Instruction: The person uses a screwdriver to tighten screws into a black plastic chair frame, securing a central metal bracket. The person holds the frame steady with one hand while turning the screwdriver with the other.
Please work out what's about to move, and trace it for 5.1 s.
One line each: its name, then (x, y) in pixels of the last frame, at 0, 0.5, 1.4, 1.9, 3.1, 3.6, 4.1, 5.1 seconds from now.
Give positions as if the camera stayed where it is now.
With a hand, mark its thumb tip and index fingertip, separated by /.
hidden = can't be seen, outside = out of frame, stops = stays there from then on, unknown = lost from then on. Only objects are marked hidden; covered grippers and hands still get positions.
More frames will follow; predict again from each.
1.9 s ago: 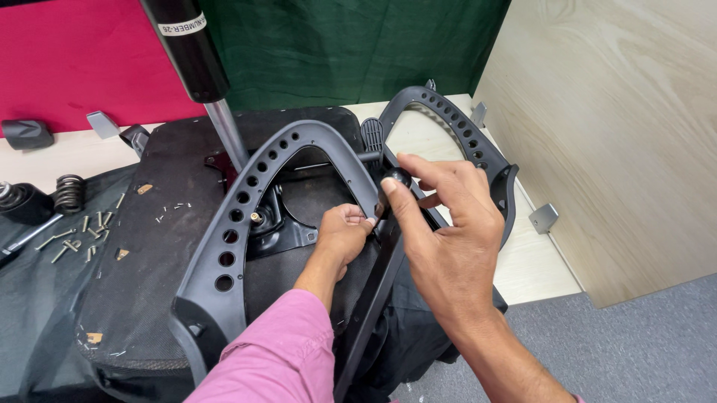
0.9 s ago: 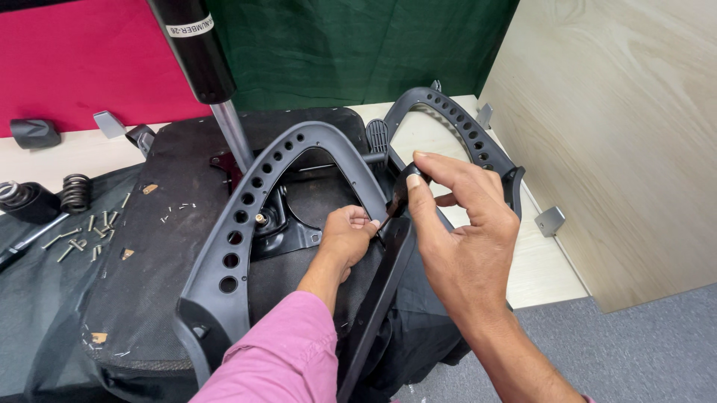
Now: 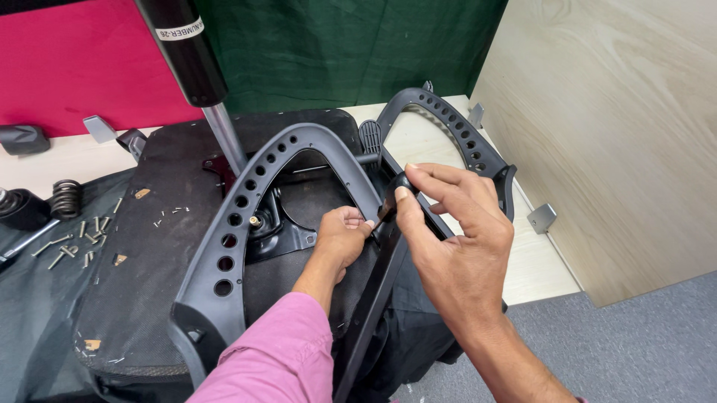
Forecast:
right hand: (400, 196)/(406, 168) (397, 199)/(412, 179) (426, 167)/(442, 167) (419, 167)/(424, 173) (394, 181)/(408, 161) (388, 195)/(404, 167) (397, 194)/(408, 164) (392, 203)/(405, 172)

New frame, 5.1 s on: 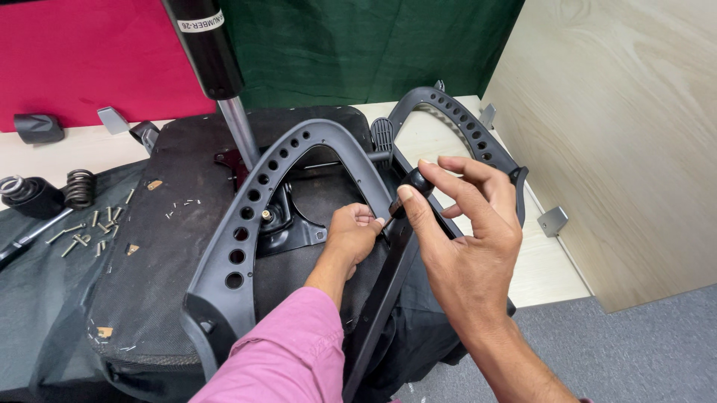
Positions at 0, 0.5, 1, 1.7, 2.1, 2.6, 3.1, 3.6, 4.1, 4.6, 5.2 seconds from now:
black-handled screwdriver: (402, 199) (407, 203) (417, 196) (427, 199) (428, 196) (426, 192) (433, 193) (445, 190) stops
right hand: (408, 198)/(423, 168) (416, 192)/(431, 167) (429, 191)/(440, 158) (443, 192)/(461, 160) (448, 195)/(468, 155) (431, 192)/(455, 157) (444, 186)/(461, 157) (455, 186)/(486, 149) (461, 187)/(496, 153) stops

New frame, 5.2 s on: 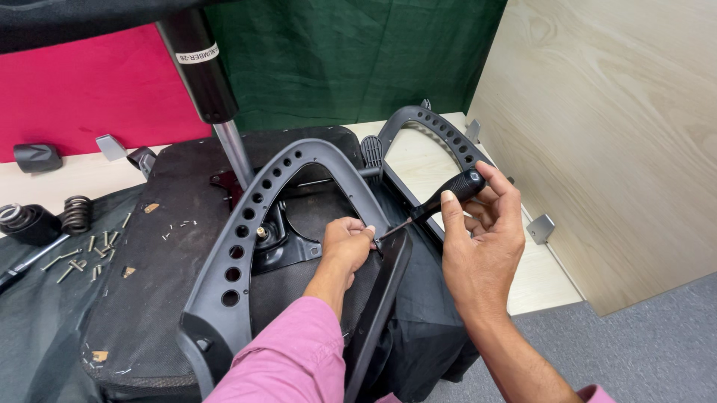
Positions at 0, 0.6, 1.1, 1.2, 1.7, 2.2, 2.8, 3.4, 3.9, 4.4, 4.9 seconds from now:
left hand: (372, 230)/(369, 230) (372, 229)/(370, 228) (372, 242)/(367, 233) (376, 243)/(372, 235) (379, 237)/(373, 236) (374, 240)/(370, 240) (367, 241)/(367, 239) (372, 238)/(365, 236) (379, 246)/(375, 241) (379, 245)/(374, 240) (372, 243)/(370, 243)
right hand: (447, 197)/(479, 165) (450, 195)/(483, 165) (455, 193)/(491, 165) (456, 193)/(491, 165) (453, 192)/(487, 163) (454, 190)/(488, 161) (450, 192)/(483, 161) (451, 193)/(483, 164) (459, 191)/(494, 168) (463, 178)/(498, 156) (467, 180)/(501, 157)

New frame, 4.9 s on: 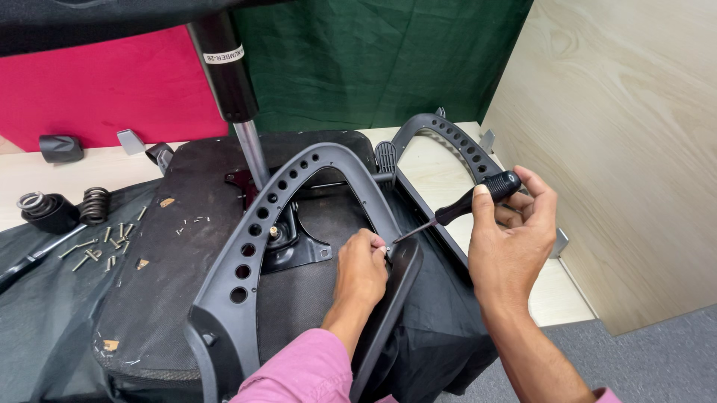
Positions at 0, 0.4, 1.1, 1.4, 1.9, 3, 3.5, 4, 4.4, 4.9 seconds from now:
black-handled screwdriver: (459, 206) (457, 213) (450, 213) (451, 207) (444, 215) (439, 220) (437, 220) (443, 215) (449, 214) (452, 212)
right hand: (482, 191)/(518, 170) (474, 199)/(511, 175) (462, 204)/(498, 178) (461, 201)/(497, 175) (451, 208)/(489, 182) (447, 222)/(484, 188) (445, 211)/(474, 179) (468, 200)/(491, 165) (471, 196)/(489, 164) (467, 200)/(496, 172)

